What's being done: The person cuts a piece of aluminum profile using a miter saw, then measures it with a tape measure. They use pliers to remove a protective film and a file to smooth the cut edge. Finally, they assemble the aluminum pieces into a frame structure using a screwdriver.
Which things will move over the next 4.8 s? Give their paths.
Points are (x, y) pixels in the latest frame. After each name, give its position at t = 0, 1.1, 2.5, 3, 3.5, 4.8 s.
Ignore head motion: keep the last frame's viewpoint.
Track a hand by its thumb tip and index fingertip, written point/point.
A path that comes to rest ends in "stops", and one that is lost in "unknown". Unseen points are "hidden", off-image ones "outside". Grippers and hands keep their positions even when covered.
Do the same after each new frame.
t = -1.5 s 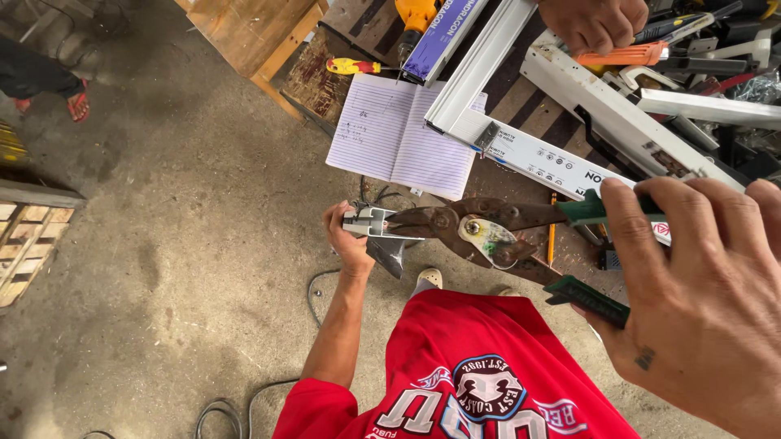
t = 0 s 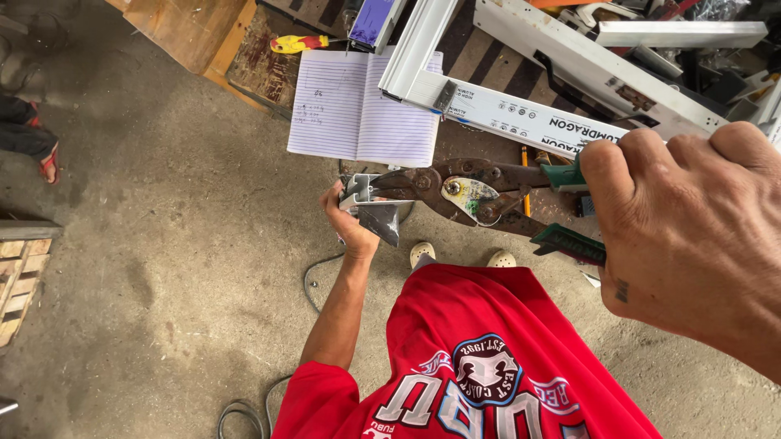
green-handled tin snips: (488, 205) (583, 201) (543, 214) (559, 194) (565, 184) (491, 170)
short white aluminum profile: (373, 207) (284, 216) (262, 230) (269, 219) (274, 223) (243, 265)
left hand: (367, 199)/(342, 186) (345, 201)/(314, 185) (120, 278)/(156, 247) (122, 273)/(160, 237) (140, 280)/(174, 241) (143, 293)/(166, 268)
right hand: (627, 226)/(621, 173) (627, 260)/(652, 189) (608, 268)/(629, 187) (622, 238)/(647, 157) (630, 224)/(656, 153) (480, 219)/(525, 170)

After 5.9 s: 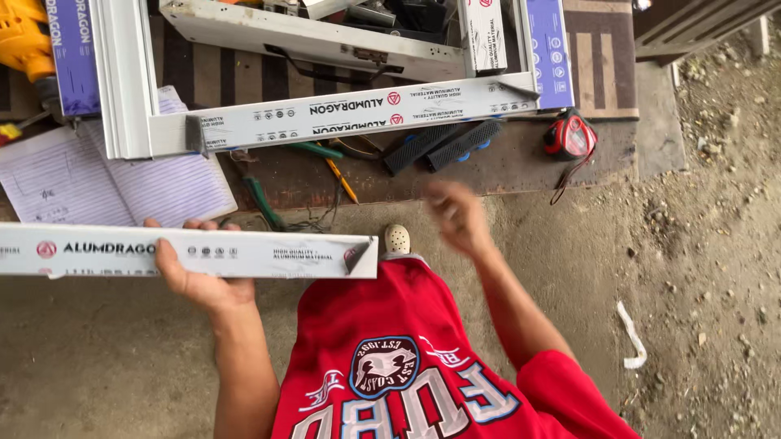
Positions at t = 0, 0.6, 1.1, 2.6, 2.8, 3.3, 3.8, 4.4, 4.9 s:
short white aluminum profile: (134, 252) (234, 261) (268, 267) (239, 318) (250, 319) (235, 335) (263, 334) (253, 339) (254, 329)
black roller with blue wheels: (464, 145) (489, 165) (494, 182) (481, 194) (480, 204) (476, 253) hidden hidden hidden
left hand: (156, 247)/(148, 218) (180, 292)/(212, 237) (208, 305)/(241, 245) (223, 352)/(216, 317) (232, 356)/(217, 322) (223, 363)/(231, 298) (239, 357)/(240, 298) (218, 369)/(218, 312) (212, 365)/(240, 313)
right hand: (427, 209)/(421, 194) (486, 192)/(491, 131) (506, 201)/(494, 145) (482, 215)/(480, 182) (474, 229)/(476, 190) (546, 191)/(478, 146) (526, 253)/(448, 219) (478, 305)/(439, 276) (471, 311)/(448, 290)

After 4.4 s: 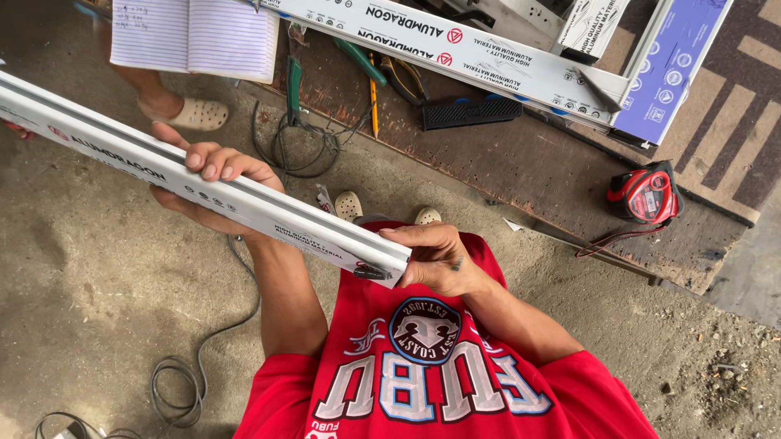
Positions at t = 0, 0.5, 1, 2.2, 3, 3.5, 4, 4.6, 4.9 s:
short white aluminum profile: (189, 180) (194, 172) (197, 189) (172, 107) (237, 165) (264, 162) (305, 174) (269, 195) (253, 204)
black roller with blue wheels: (471, 112) (471, 112) (471, 112) (444, 119) outside outside outside (276, 30) (274, 55)
left hand: (147, 187)/(164, 133) (145, 179)/(181, 145) (128, 198)/(190, 168) (205, 172)/(221, 164) (220, 243)/(185, 207) (237, 233)/(208, 196) (270, 250)/(250, 217) (281, 228)/(261, 178) (269, 231)/(245, 184)
right hand: (406, 283)/(387, 233) (393, 282)/(378, 245) (404, 263)/(393, 238) (448, 141)/(440, 101) outside outside outside (262, 32)/outside (274, 54)/outside

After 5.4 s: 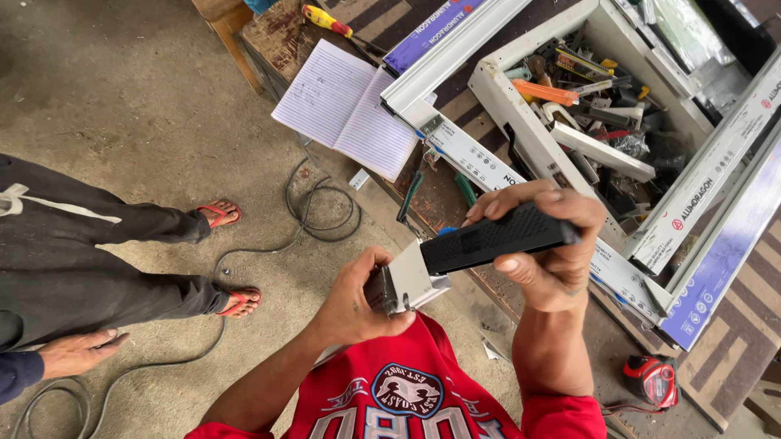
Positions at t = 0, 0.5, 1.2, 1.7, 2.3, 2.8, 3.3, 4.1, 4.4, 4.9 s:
short white aluminum profile: (400, 288) (408, 282) (396, 291) (395, 279) (401, 266) (400, 260) (430, 302) (570, 296) (569, 265) (574, 255)
black roller with blue wheels: (498, 239) (473, 237) (435, 271) hidden hidden hidden hidden hidden hidden hidden
long aluminum profile with purple film: (433, 33) (433, 33) (433, 33) (433, 33) (433, 33) (433, 33) (433, 33) (433, 33) outside outside
left hand: (413, 319)/(401, 275) (411, 313)/(404, 264) (402, 303)/(405, 257) (405, 279)/(414, 248) (421, 262)/(414, 227) (418, 257)/(412, 226) (467, 298)/(472, 285) (335, 97)/(334, 91) (390, 76)/(380, 73) (398, 25)/(401, 33)
right hand: (493, 265)/(535, 200) (558, 278)/(487, 196) (439, 311)/(419, 241) (417, 283)/(433, 214) (430, 262)/(440, 204) (424, 257)/(432, 208) (459, 318)/(453, 261) (642, 307)/(632, 296) (636, 295)/(621, 281) (625, 281)/(615, 267)

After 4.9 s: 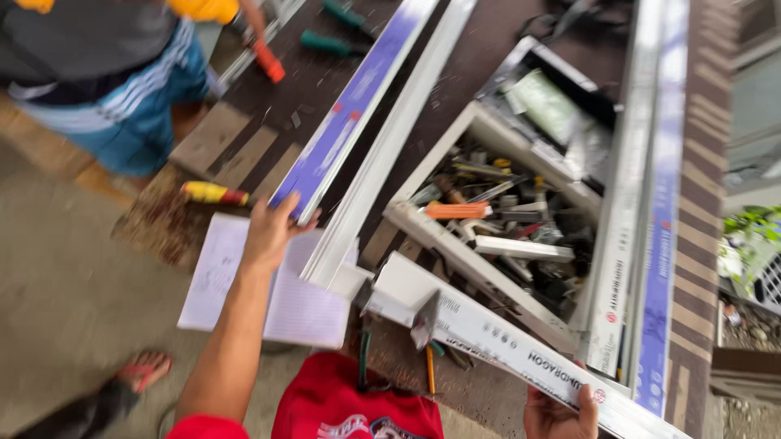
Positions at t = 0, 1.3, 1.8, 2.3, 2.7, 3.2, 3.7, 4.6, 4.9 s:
short white aluminum profile: (537, 363) (517, 276) (524, 275) (526, 275) (537, 282) (521, 291) stops
long aluminum profile with purple film: (356, 104) (332, 104) (333, 121) (334, 129) (331, 151) (352, 155) (338, 145) (474, 158) (446, 152)
file with yellow and red handle: (226, 196) (226, 196) (226, 196) (226, 196) (226, 196) (226, 196) (226, 196) (226, 196) (286, 254)
left hand: (293, 197)/(298, 195) (303, 165)/(265, 151) (305, 168)/(262, 151) (305, 162)/(264, 152) (325, 144)/(283, 133) (328, 147)/(266, 123) (288, 149)/(279, 122) (325, 185)/(324, 166) (318, 173)/(316, 151)
right hand: (591, 386)/(575, 362) (570, 292)/(556, 282) (575, 291)/(560, 280) (578, 289)/(561, 275) (551, 287)/(541, 275) (563, 306)/(549, 287) (481, 315)/(487, 294) (288, 191)/(279, 187) (279, 199)/(273, 194)

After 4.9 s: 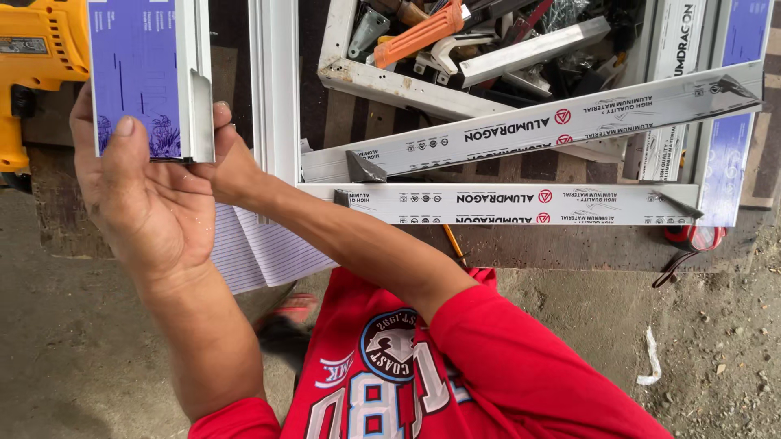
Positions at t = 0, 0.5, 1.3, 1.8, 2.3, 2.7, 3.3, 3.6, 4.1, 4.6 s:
long aluminum profile with purple film: (149, 76) (220, 22) (237, 51) (272, 47) (310, 39) (299, 24) (224, 14) (175, 0) (237, 34) (135, 42)
file with yellow and red handle: (203, 224) (439, 311) (362, 248) (367, 247) (391, 229) (423, 228) (412, 236) (472, 212) (455, 196) (394, 139)
left hand: (135, 123)/(119, 74) (170, 99)/(226, 77) (143, 46)/(233, 34) (180, 45)/(274, 33) (222, 45)/(314, 31) (227, 50)/(302, 30) (122, 16)/outside (50, 24)/outside (201, 106)/(213, 83) (144, 123)/(86, 76)
right hand: (174, 142)/(164, 137) (461, 190)/(444, 183) (356, 280)/(363, 188) (367, 285)/(366, 190) (388, 281)/(389, 185) (392, 278)/(396, 187) (419, 309)/(400, 194) (464, 282)/(465, 188) (462, 231)/(454, 189) (424, 168)/(407, 132)

